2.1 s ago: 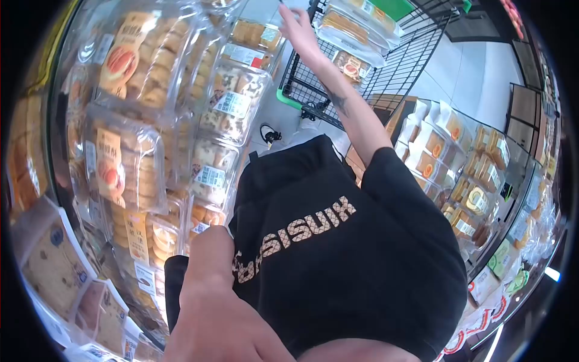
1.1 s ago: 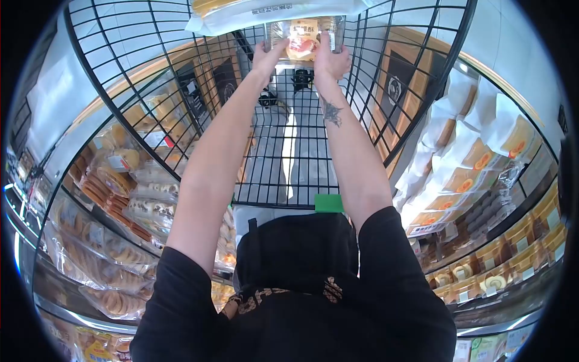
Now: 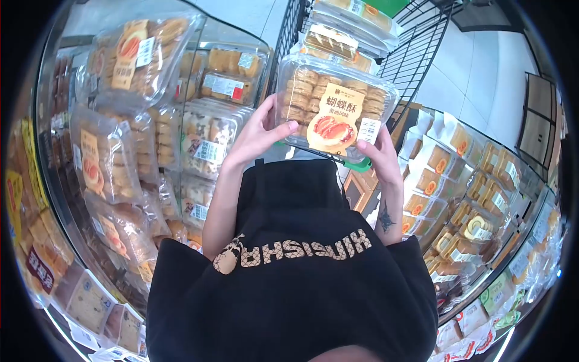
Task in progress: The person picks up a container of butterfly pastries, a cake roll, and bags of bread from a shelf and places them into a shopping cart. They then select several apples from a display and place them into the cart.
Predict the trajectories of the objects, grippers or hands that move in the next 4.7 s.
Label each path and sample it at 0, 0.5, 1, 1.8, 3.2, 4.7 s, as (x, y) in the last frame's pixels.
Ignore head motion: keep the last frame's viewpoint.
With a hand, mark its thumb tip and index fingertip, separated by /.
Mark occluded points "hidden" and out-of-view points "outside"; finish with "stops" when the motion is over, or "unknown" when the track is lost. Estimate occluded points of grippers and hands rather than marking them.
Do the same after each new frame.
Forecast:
clear box of butterfly pastries: (335, 109) (287, 173) (255, 153) (239, 132) (144, 37) (206, 55)
left hand: (300, 126)/(293, 95) (248, 192)/(228, 131) (205, 197)/(191, 152) (185, 163)/(199, 142) (160, 102)/(161, 75) (184, 137)/(173, 100)
right hand: (358, 139)/(364, 115) (327, 197)/(343, 147) (279, 192)/(291, 121) (267, 141)/(267, 102) (151, 30)/(164, 21) (247, 13)/outside

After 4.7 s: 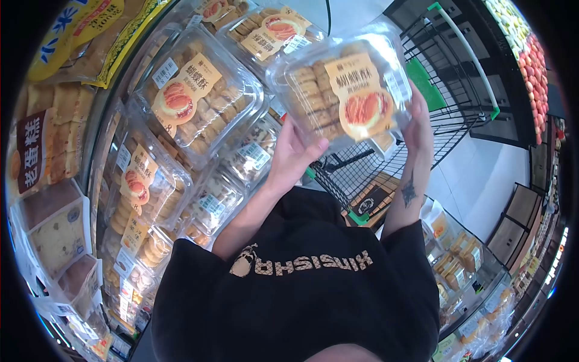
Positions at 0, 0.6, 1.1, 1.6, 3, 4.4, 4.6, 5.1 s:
clear box of butterfly pastries: (344, 91) (302, 39) (293, 36) (288, 26) (277, 26) (257, 15) stops
black wire shopping cart with green trim: (403, 131) (403, 131) (403, 131) (403, 131) (403, 131) (385, 150) (387, 155) (379, 140)
left hand: (328, 141)/(312, 104) (302, 100)/(296, 79) (293, 94)/(301, 86) (278, 92)/(297, 81) (270, 93)/(284, 88) (313, 166)/(320, 158) (316, 170)/(322, 164) (374, 130)/(372, 129)
right hand: (412, 104)/(396, 76) (366, 17)/(345, 23) (356, 6)/(338, 14) (339, 9)/(330, 8) (344, 21)/(332, 20) (369, 215)/(378, 209) (373, 216)/(383, 210) (405, 147)/(406, 148)

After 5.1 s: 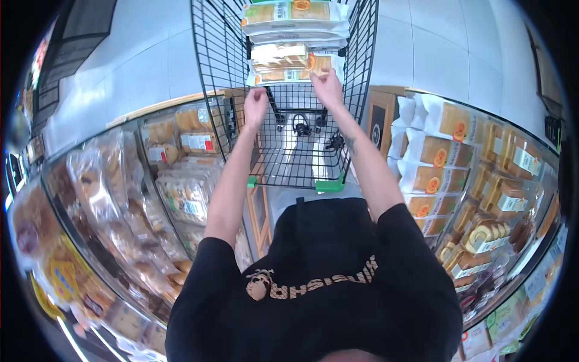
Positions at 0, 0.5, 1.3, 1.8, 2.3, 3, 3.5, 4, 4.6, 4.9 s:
clear box of cake roll: (280, 57) (280, 58) (274, 95) (292, 180) (352, 298) (378, 297) (373, 312) (380, 312) (367, 324) (384, 314)
left hand: (264, 93)/(264, 91) (259, 50)/(251, 58) (268, 100)/(244, 94) (243, 217)/(237, 185) (353, 330)/(373, 310) (373, 353)/(397, 325) outside/(382, 340) outside/(378, 354) outside outside/(384, 354)
right hand: (309, 75)/(321, 70) (296, 47)/(304, 55) (294, 82)/(304, 91) (345, 223)/(327, 195) (337, 338)/(354, 307) (348, 342)/(369, 322) (342, 332)/(367, 313) (342, 325)/(368, 305) (338, 306)/(360, 291) (348, 327)/(377, 310)

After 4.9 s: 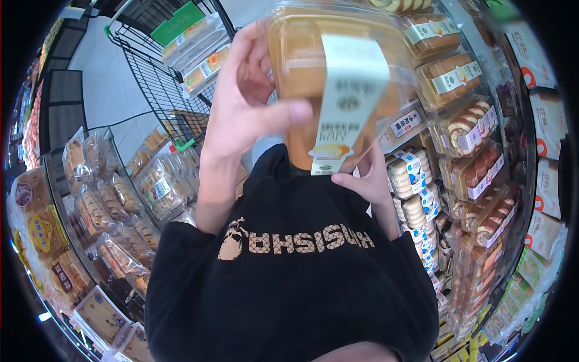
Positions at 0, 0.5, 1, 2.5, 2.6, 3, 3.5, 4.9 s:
clear box of cake roll: (339, 91) (336, 110) (337, 114) (299, 150) (295, 147) (323, 135) (398, 124) (470, 76)
left hand: (311, 123)/(283, 20) (283, 74)/(289, 32) (289, 71)/(287, 39) (233, 139)/(286, 133) (237, 138)/(289, 132) (375, 102)/(397, 126) (418, 83)/(412, 79) (463, 78)/(458, 47)
right hand: (333, 177)/(353, 120) (355, 218)/(371, 130) (371, 212)/(370, 128) (249, 235)/(239, 207) (249, 230)/(241, 202) (340, 225)/(296, 161) (424, 185)/(411, 159) (466, 93)/(481, 102)

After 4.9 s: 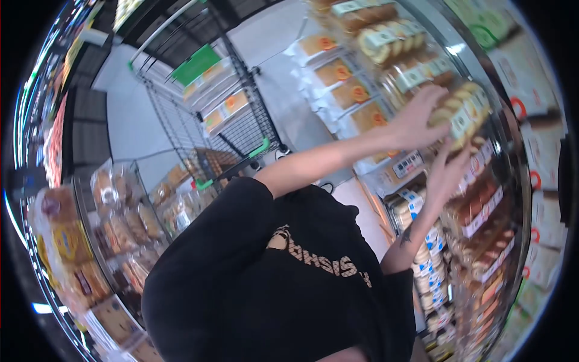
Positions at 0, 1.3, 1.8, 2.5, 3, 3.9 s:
white bag of pumpkin toast bread: (226, 111) (222, 112) (227, 115) (218, 120) (202, 96) (309, 112)
left hand: (443, 128)/(440, 94) (220, 118)/(228, 125) (227, 109)/(235, 120) (208, 121)/(217, 125) (191, 121)/(207, 114) (298, 101)/(299, 101)
right hand: (449, 140)/(469, 143) (224, 101)/(230, 92) (220, 106)/(235, 102) (219, 115)/(224, 125) (217, 118)/(232, 91) (324, 104)/(315, 110)

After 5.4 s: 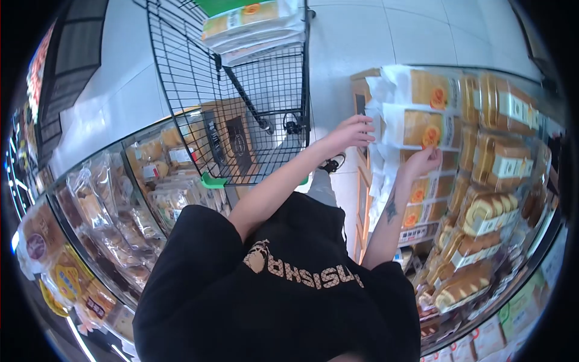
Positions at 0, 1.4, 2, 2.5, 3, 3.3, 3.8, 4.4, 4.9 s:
white bag of pumpkin toast bread: (252, 18) (231, 24) (233, 57) (273, 169) (335, 245) (306, 274) (296, 263) (344, 232) (358, 224)
left hand: (365, 126)/(368, 120) (228, 76)/(237, 75) (217, 93)/(243, 74) (217, 160)/(251, 139) (305, 264)/(325, 226) (320, 273)/(380, 282) (299, 284)/(344, 273) (339, 238)/(344, 211) (373, 228)/(374, 206)
right hand: (430, 144)/(434, 146) (278, 16)/(273, 23) (210, 90)/(211, 102) (337, 245)/(340, 231) (340, 297)/(377, 256) (311, 322)/(335, 340) (312, 321)/(345, 329) (364, 264)/(365, 233) (376, 239)/(379, 221)

